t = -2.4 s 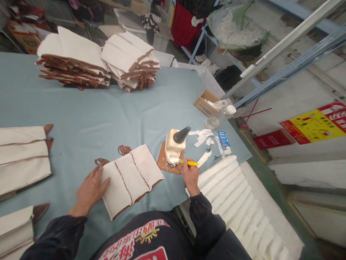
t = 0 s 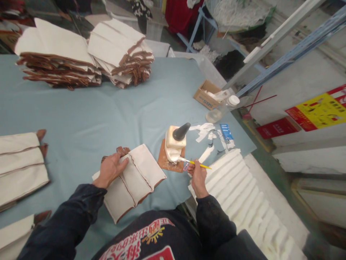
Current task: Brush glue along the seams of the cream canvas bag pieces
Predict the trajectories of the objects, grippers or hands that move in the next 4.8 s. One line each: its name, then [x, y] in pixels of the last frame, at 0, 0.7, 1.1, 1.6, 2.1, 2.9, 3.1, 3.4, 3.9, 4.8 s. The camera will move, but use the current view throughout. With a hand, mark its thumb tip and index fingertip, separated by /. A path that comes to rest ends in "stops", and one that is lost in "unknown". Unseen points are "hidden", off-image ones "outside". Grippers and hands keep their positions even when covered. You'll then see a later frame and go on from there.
yellow-handled glue brush: [195, 163] [196, 166] [200, 171] [187, 179] [177, 197] [134, 163] [129, 158] [80, 247] [108, 245] outside
cream canvas bag piece with brown trim: [132, 182] [135, 182] [139, 183] [102, 224] [93, 239] outside outside hidden outside outside
left hand: [126, 158]/[123, 158] [140, 152]/[138, 150] [149, 160]/[147, 163] [98, 221]/[106, 219] [60, 251]/[68, 231] outside outside outside/[78, 258] outside outside
right hand: [197, 157]/[191, 163] [197, 162]/[194, 166] [203, 167]/[198, 168] [193, 176]/[185, 173] [183, 192]/[177, 188] [126, 160]/[122, 158] [117, 157]/[113, 156] outside/[54, 252] outside/[84, 259] outside

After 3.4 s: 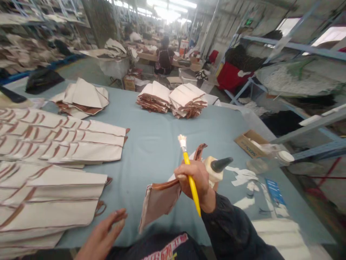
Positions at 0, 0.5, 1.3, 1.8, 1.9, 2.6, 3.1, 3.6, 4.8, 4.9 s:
yellow-handled glue brush: [189, 173] [188, 189] [181, 209] [221, 176] [212, 169] [206, 175] [242, 238] [237, 233] [231, 203] [231, 201]
cream canvas bag piece with brown trim: [169, 194] [158, 222] [153, 223] [172, 231] [171, 240] outside [179, 241] [181, 241] [181, 222] [180, 220]
left hand: [126, 217]/[130, 212] [155, 208]/[152, 218] [140, 217]/[132, 241] [141, 217]/[147, 196] [144, 225]/[144, 219] [162, 231]/[147, 243] [165, 227]/[163, 241] [167, 225]/[167, 228] [169, 200]/[166, 206] [166, 201]/[163, 210]
right hand: [177, 175]/[173, 172] [179, 193]/[173, 190] [172, 213]/[168, 208] [217, 179]/[200, 176] [213, 170]/[197, 169] [222, 173]/[197, 167] [261, 225]/[235, 231] [243, 229]/[224, 230] unknown

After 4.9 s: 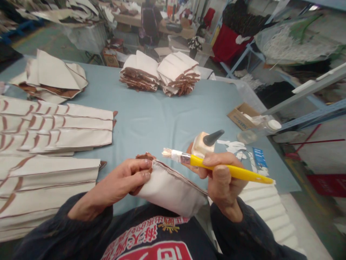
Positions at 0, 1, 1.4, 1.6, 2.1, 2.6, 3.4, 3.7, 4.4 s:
yellow-handled glue brush: [215, 165] [184, 181] [187, 172] [186, 178] [185, 185] [191, 162] [172, 153] [200, 167] [189, 172]
cream canvas bag piece with brown trim: [170, 189] [152, 163] [154, 163] [153, 162] [154, 166] [152, 176] [156, 174] [152, 179] [159, 187]
left hand: [153, 174]/[152, 183] [143, 184]/[150, 190] [146, 183]/[152, 189] [145, 182]/[152, 189] [146, 183]/[152, 192] [149, 194]/[157, 202] [156, 178]/[158, 175] [148, 171]/[147, 179] [149, 178]/[152, 183]
right hand: [221, 164]/[204, 166] [191, 164]/[181, 178] [195, 159]/[186, 172] [190, 165]/[182, 178] [193, 170]/[183, 183] [193, 159]/[185, 160] [175, 154]/[167, 149] [204, 158]/[191, 167] [183, 172]/[172, 174]

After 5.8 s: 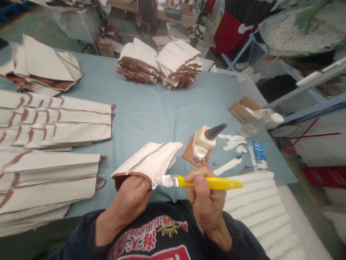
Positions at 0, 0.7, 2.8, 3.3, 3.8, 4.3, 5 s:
yellow-handled glue brush: [198, 182] [204, 165] [212, 194] [210, 210] [214, 217] [214, 204] [211, 193]
cream canvas bag piece with brown trim: [149, 164] [157, 169] [166, 192] [168, 207] [154, 168] [166, 168] [168, 162]
left hand: [146, 184]/[151, 194] [151, 191]/[159, 200] [158, 195]/[162, 193] [161, 203]/[166, 215] [154, 192]/[154, 206] [156, 195]/[159, 207] [157, 189]/[159, 197]
right hand: [194, 178]/[182, 188] [203, 159]/[193, 164] [197, 185]/[185, 188] [203, 209]/[188, 216] [204, 212]/[192, 216] [215, 196]/[201, 205] [214, 184]/[199, 195]

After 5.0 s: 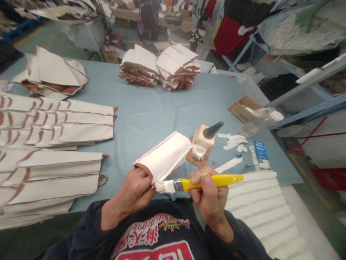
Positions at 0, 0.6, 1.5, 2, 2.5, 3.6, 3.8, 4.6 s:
yellow-handled glue brush: [199, 183] [172, 138] [181, 141] [190, 164] [197, 186] [206, 181] [190, 195] [186, 170]
cream canvas bag piece with brown trim: [163, 157] [159, 171] [159, 167] [157, 174] [159, 186] [158, 166] [160, 165] [162, 157]
left hand: [152, 182]/[154, 190] [160, 188]/[162, 196] [151, 164]/[149, 171] [149, 173]/[140, 182] [144, 181]/[152, 191] [152, 181]/[159, 186] [152, 182]/[157, 190] [149, 172]/[154, 183]
right hand: [201, 174]/[189, 185] [171, 138]/[165, 136] [181, 141]/[173, 139] [184, 160]/[174, 160] [181, 176]/[172, 179] [196, 177]/[187, 181] [185, 185]/[176, 192] [190, 160]/[182, 173]

